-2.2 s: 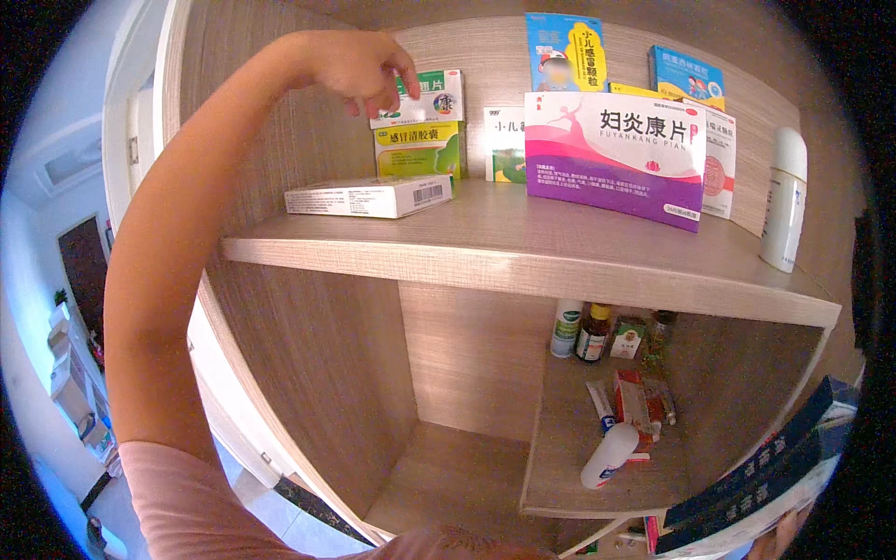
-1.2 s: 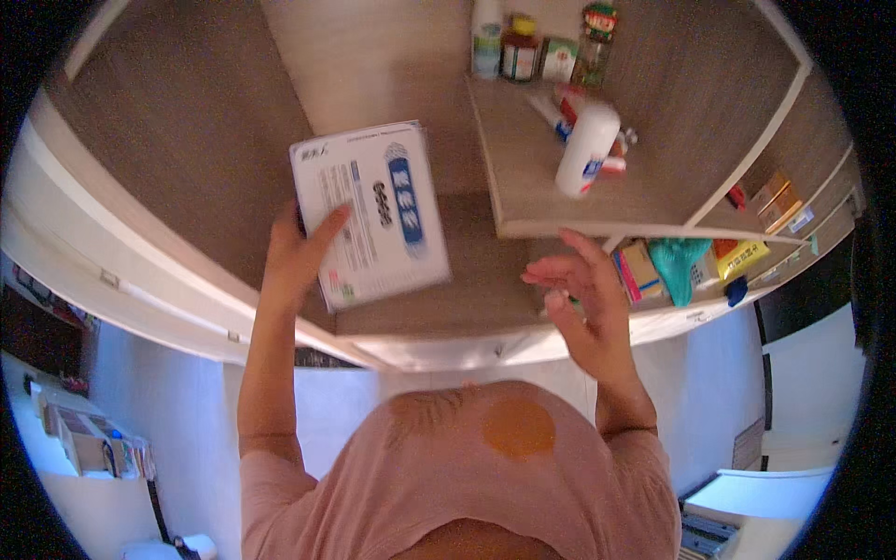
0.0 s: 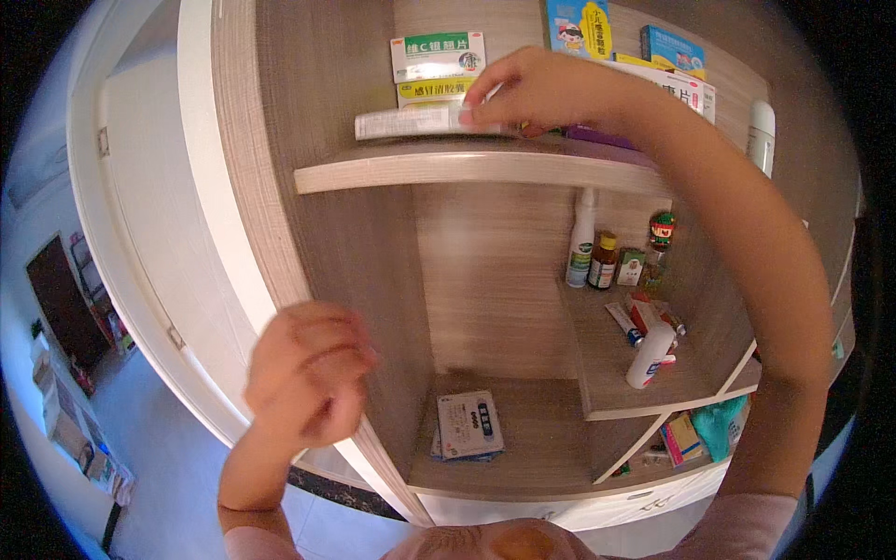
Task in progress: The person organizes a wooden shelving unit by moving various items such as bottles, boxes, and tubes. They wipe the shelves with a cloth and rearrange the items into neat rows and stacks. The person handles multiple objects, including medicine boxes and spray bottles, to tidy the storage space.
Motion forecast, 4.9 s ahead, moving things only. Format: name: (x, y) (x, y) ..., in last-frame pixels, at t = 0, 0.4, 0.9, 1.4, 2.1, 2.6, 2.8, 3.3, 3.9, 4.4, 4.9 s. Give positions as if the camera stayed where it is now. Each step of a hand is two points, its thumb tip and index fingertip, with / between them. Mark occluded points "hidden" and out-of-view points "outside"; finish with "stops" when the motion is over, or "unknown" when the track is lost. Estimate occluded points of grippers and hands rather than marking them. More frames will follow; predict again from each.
green and white medicine box: (427, 122) (374, 21) (330, 3) outside (433, 15) (431, 17) (422, 17) (429, 15) stops
pink and purple medicine boxes: (665, 105) (665, 105) (665, 105) (665, 105) (665, 105) (665, 105) (665, 105) (665, 105) (665, 105) (665, 105) (633, 109)
left hand: (337, 347)/(359, 349) (357, 8)/outside outside (364, 302)/(371, 271) (355, 304)/(354, 291) (359, 310)/(365, 293) (353, 303)/(354, 293) (354, 299)/(354, 286) (353, 298)/(352, 289) (353, 292)/(355, 286) (332, 297)/(341, 291)
right hand: (466, 131)/(476, 112) outside outside outside outside (437, 35)/(419, 7) (432, 56)/(419, 10) (439, 39)/(449, 14) (439, 75)/(460, 63) (578, 41)/(576, 16) (642, 105)/(653, 77)

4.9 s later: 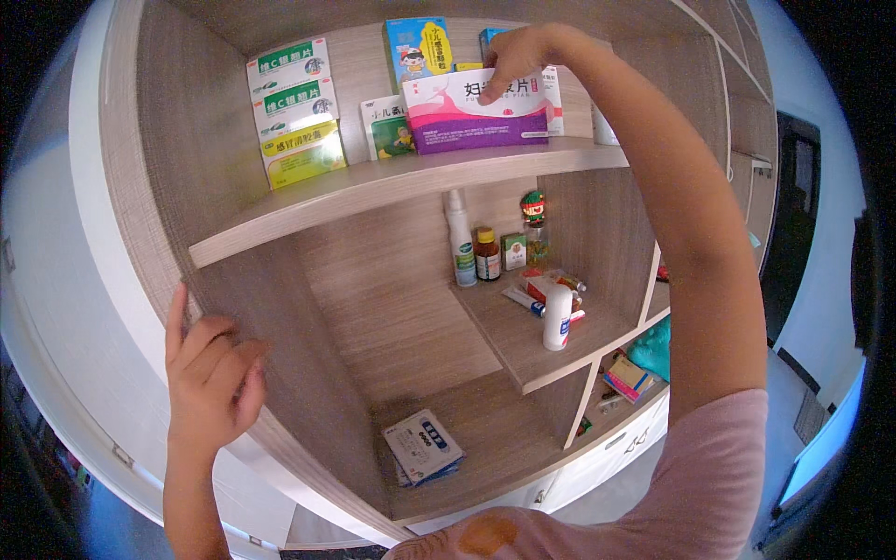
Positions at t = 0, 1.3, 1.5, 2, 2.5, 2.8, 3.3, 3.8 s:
pink and purple medicine boxes: (476, 111) (59, 296) (174, 156) (264, 134) (262, 165) (270, 160) (269, 158) (278, 155)
right hand: (484, 105)/(492, 76) (417, 46)/(419, 58) (427, 53)/(429, 60) (626, 167)/(613, 160) (684, 317)/(677, 306) (677, 318)/(670, 310) (668, 322)/(661, 312) (680, 324)/(675, 315)

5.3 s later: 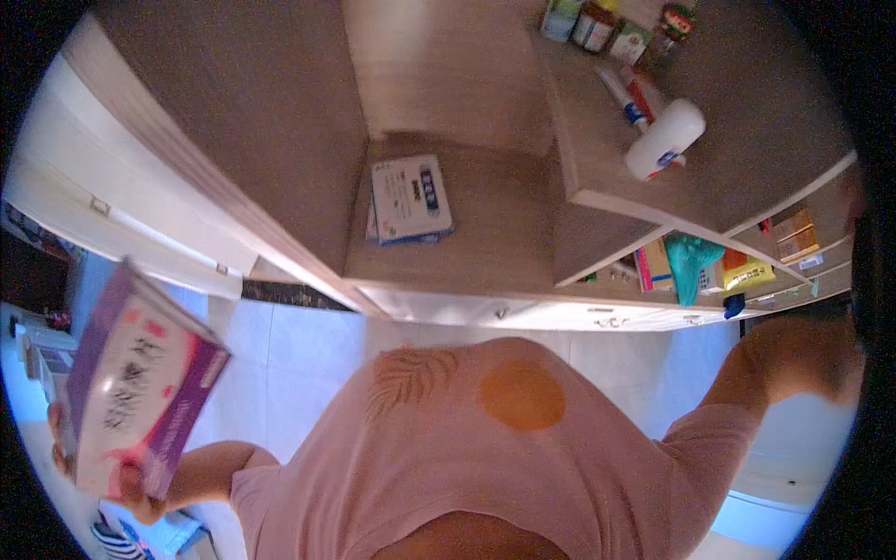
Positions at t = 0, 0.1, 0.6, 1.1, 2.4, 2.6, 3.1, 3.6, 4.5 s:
blue and white medicine boxes: (410, 199) (410, 199) (386, 196) (422, 168) (383, 205) (38, 249) hidden hidden hidden
pink and purple medicine boxes: (143, 385) (186, 401) (332, 348) (367, 300) (411, 235) (419, 224) stops
left hand: (119, 477)/(65, 483) (162, 456)/(92, 442) (314, 371)/(299, 322) (353, 312)/(323, 278) (351, 276)/(327, 254) (76, 397)/(53, 385) unknown
right hand: (785, 336)/(769, 297) (654, 348)/(637, 328) (405, 203)/(408, 207) (449, 178)/(440, 184) (463, 244)/(457, 194) (488, 250)/(453, 222) (478, 296)/(453, 290) (490, 301)/(472, 298) (468, 311)/(455, 308)

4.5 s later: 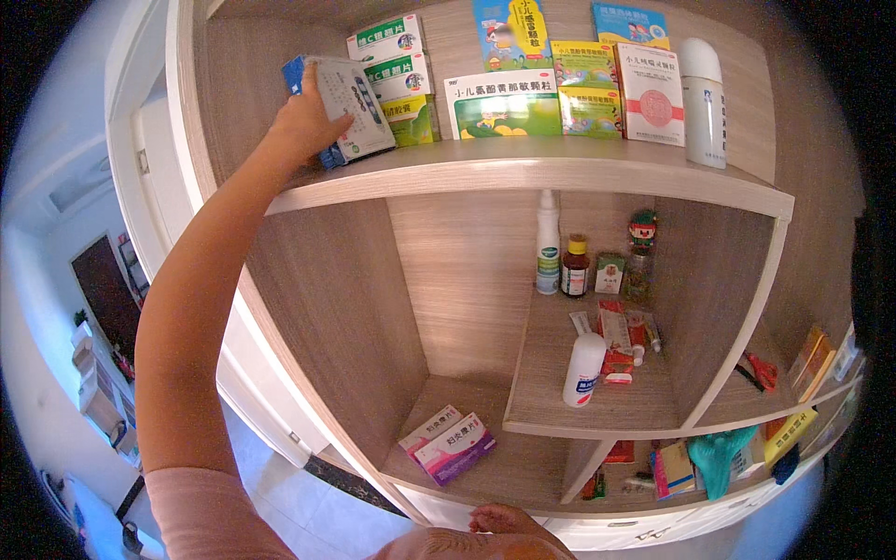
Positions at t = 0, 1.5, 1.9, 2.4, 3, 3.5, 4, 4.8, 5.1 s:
white bottle with rounded cap and black text: (703, 102) (703, 102) (703, 102) (703, 102) (704, 103) (696, 102) (750, 82) (507, 517) (468, 522)
left hand: (344, 117)/(306, 64) (286, 211)/(288, 200) (476, 534)/(485, 515) outside/(414, 557) outside outside outside (441, 559)/(437, 522) (462, 559)/(460, 516)
right hand: (474, 519)/(467, 516) (479, 517)/(469, 517) (462, 515)/(443, 517) (611, 436)/(613, 418) (701, 127)/(699, 118) (692, 127)/(693, 116) (731, 94)/(733, 81) outside/(507, 497) outside/(480, 518)

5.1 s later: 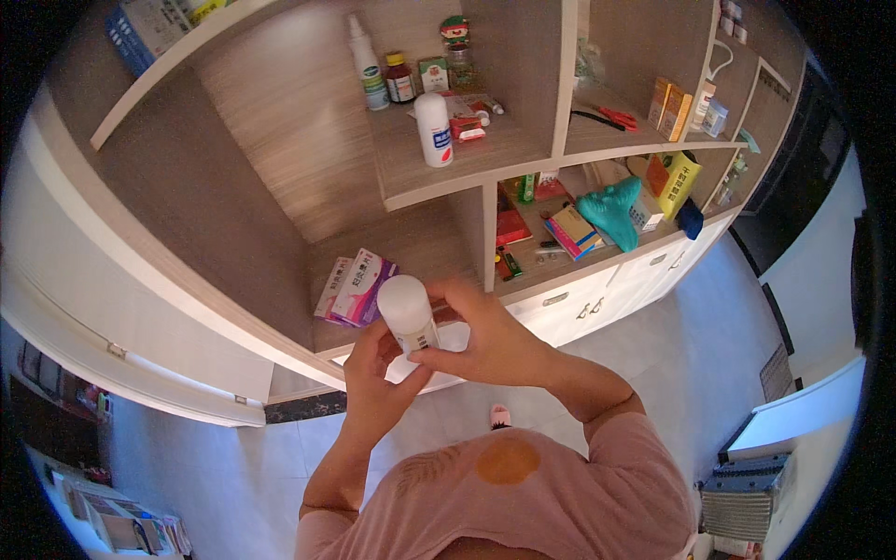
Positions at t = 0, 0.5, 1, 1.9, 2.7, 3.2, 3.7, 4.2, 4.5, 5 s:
white bottle with rounded cap and black text: (409, 316) (512, 269) (553, 258) (469, 64) (468, 73) stops
white bottle with blue and red label: (434, 130) (434, 130) (434, 130) (434, 130) (434, 130) (434, 130) (434, 130) (428, 129) (383, 112) (337, 106)
ointment tubes and red carton: (465, 119) (465, 119) (465, 119) (465, 119) (465, 119) (465, 119) (465, 119) (465, 119) (440, 130) (417, 150)
left hand: (429, 362)/(398, 316) (337, 171)/(343, 161) (471, 93)/(479, 95) (445, 56)/(456, 51) (477, 77)/(468, 71) (473, 83)/(463, 73) (447, 74)/(447, 63) (408, 158)/(413, 115) (393, 141)/(383, 121) (341, 121)/(332, 107)
right hand: (419, 362)/(414, 296) (518, 305)/(507, 249) (549, 289)/(554, 240) (470, 78)/(487, 56) (585, 271)/(582, 257) (571, 283)/(567, 271) (560, 294)/(556, 285) (500, 158)/(484, 135) (438, 127)/(431, 112) (402, 164)/(403, 145)

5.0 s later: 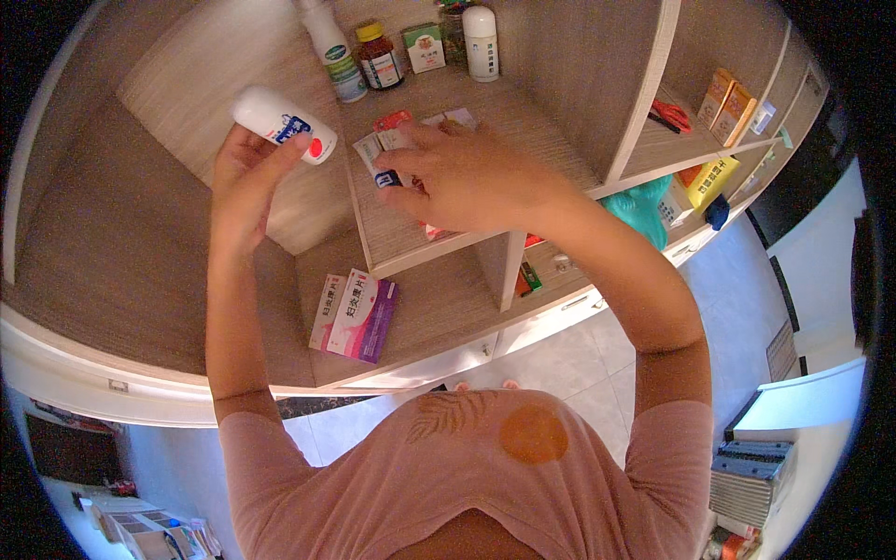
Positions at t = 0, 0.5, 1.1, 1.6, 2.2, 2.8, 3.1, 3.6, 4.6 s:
white bottle with blue and red label: (284, 125) (327, 78) (341, 89) (342, 88) (343, 88) (343, 88) (343, 88) (347, 86) (282, 100)
left hand: (300, 138)/(286, 115) (339, 91)/(329, 75) (352, 107)/(336, 84) (326, 109)/(318, 87) (288, 103)/(303, 116) (297, 116)/(264, 82) (311, 112)/(279, 75) (355, 99)/(343, 89) (295, 109)/(286, 102)
right hand: (393, 195)/(393, 158) (451, 212)/(449, 168) (604, 325)/(591, 313) (609, 329)/(595, 323) (602, 335)/(590, 330) (601, 351)/(591, 343) (600, 355)/(592, 347) (596, 361)/(589, 354) (477, 118)/(455, 98)

